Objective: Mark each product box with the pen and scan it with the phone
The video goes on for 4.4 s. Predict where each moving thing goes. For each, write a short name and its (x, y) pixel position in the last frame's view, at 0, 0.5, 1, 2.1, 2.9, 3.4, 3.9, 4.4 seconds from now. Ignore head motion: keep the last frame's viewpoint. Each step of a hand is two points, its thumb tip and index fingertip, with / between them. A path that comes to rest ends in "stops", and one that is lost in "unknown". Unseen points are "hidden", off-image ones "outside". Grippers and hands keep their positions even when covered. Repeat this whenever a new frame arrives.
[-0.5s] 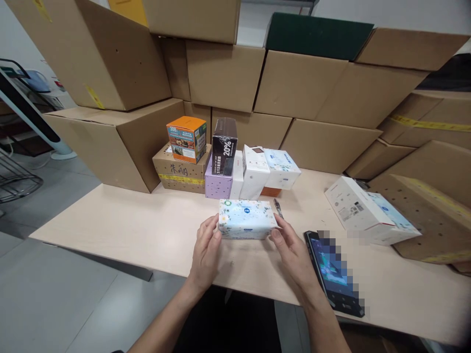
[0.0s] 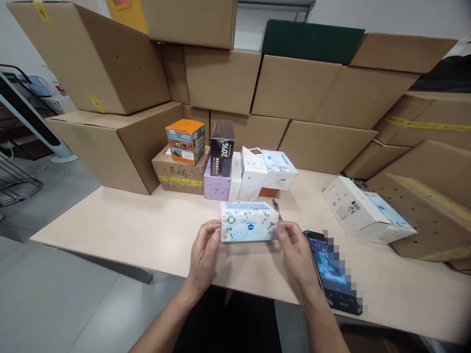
blue and white floral tissue pack: (249, 222) (247, 227) (248, 228) (245, 232) (241, 230) (237, 227) (236, 227) (241, 229)
black pen: (277, 210) (277, 210) (277, 210) (283, 207) (288, 216) (271, 214) (269, 213) (305, 207)
left hand: (216, 231)/(222, 226) (215, 229)/(218, 219) (225, 237)/(228, 220) (239, 250)/(244, 232) (240, 248)/(242, 232) (240, 249)/(243, 234) (240, 249)/(243, 233) (237, 246)/(242, 231)
right hand: (279, 226)/(276, 227) (278, 225)/(273, 219) (279, 226)/(270, 222) (283, 217)/(283, 220) (265, 209)/(260, 213) (254, 210)/(251, 216) (251, 209)/(250, 217) (285, 207)/(281, 212)

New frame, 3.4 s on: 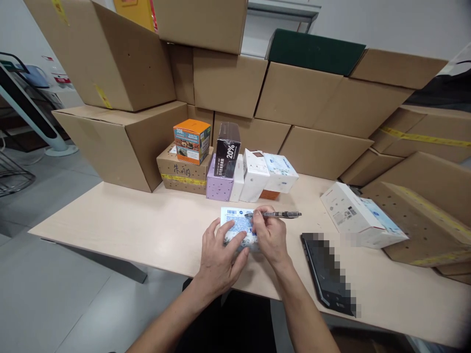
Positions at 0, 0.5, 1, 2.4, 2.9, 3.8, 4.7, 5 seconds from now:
black pen: (274, 215) (272, 214) (307, 210) (278, 228) stops
black smartphone: (327, 274) (327, 274) (327, 274) (319, 261) (285, 247) (265, 243) stops
left hand: (242, 248)/(245, 234) (242, 248)/(245, 233) (239, 246)/(244, 231) (245, 256)/(257, 246) (255, 240)/(263, 234) (250, 229)/(264, 227) (246, 231)/(260, 230) (246, 231)/(260, 230)
right hand: (257, 210)/(254, 217) (254, 210)/(253, 218) (287, 209)/(282, 214) (309, 268)/(339, 261) (273, 263)/(311, 246) (251, 258)/(287, 243) (250, 258)/(284, 244) (250, 257)/(284, 245)

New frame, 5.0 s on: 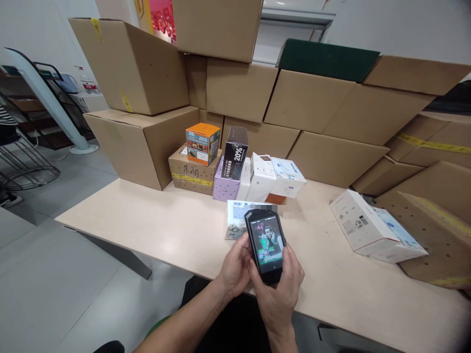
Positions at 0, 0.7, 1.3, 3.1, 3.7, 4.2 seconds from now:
blue and white floral tissue pack: (240, 217) (240, 217) (253, 222) (334, 209) stops
blue and white floral tissue pack: (288, 176) (288, 176) (288, 176) (288, 176) (313, 175) (256, 244)
black smartphone: (266, 244) (320, 265) (323, 270) (328, 275) stops
left hand: (250, 231)/(265, 231) (242, 249)/(245, 233) (232, 229)/(237, 218) (246, 244)/(254, 235) (244, 242)/(252, 232) (214, 219)/(217, 211)
right hand: (253, 258)/(287, 248) (301, 273)/(343, 262) (311, 278)/(337, 264) (312, 176)/(312, 178) (327, 185)/(326, 187) (273, 220)/(268, 222)

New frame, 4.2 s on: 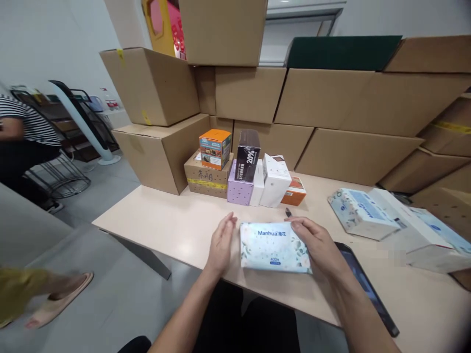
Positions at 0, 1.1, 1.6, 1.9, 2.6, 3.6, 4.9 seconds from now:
blue and white floral tissue pack: (274, 246) (269, 235) (271, 229) (273, 232) (272, 234) (270, 228) (269, 232)
left hand: (230, 221)/(232, 213) (247, 230)/(249, 213) (248, 233)/(246, 212) (246, 242)/(245, 227) (247, 234)/(243, 229) (247, 236)/(245, 220) (241, 245)/(237, 218)
right hand: (291, 222)/(285, 224) (292, 238)/(291, 228) (290, 243)/(296, 222) (294, 242)/(299, 232) (293, 244)/(298, 233) (291, 242)/(293, 235) (296, 240)/(298, 237)

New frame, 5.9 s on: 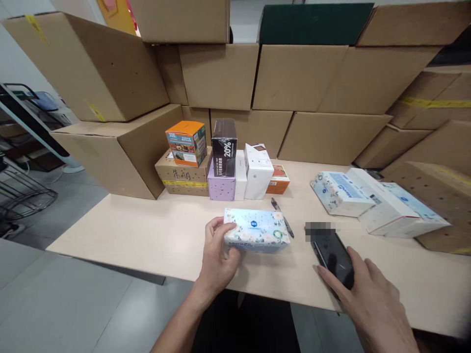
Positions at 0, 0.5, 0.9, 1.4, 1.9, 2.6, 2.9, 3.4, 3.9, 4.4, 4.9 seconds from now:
blue and white floral tissue pack: (256, 229) (256, 230) (256, 230) (264, 235) (253, 233) (252, 233) (253, 233) (253, 233) (256, 233) (263, 229) (261, 227)
black pen: (283, 218) (283, 218) (283, 214) (331, 223) (285, 217) (281, 216) (284, 216) (283, 216) (291, 217) (298, 227) (297, 236)
black smartphone: (330, 256) (344, 266) stops
left hand: (231, 247)/(236, 227) (234, 248)/(244, 228) (235, 246)/(241, 227) (245, 252)/(253, 233) (247, 251)/(251, 234) (247, 251)/(251, 233) (247, 250)/(251, 233) (246, 250)/(252, 233) (246, 250)/(252, 233) (242, 243)/(247, 226) (241, 241)/(242, 220)
right hand: (321, 262)/(347, 249) (303, 235)/(312, 223) (289, 225)/(288, 228) (295, 215)/(296, 216) (261, 217)/(259, 222) (258, 217)/(257, 223) (259, 216)/(258, 222) (258, 216)/(256, 221) (263, 213)/(261, 218) (300, 231)/(291, 205) (300, 233)/(291, 210)

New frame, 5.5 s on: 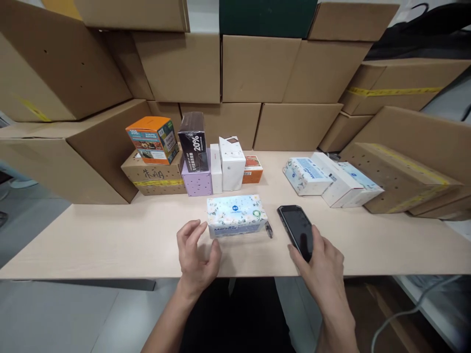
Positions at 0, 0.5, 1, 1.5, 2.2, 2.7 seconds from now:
black smartphone: (298, 230) (296, 233) (251, 239) stops
left hand: (212, 239)/(205, 222) (252, 245)/(262, 246) (232, 232)/(245, 238) (229, 230)/(239, 240) (229, 230)/(235, 241) (230, 230)/(241, 236)
right hand: (293, 243)/(313, 226) (286, 252)/(324, 233) (245, 254)/(274, 238) stops

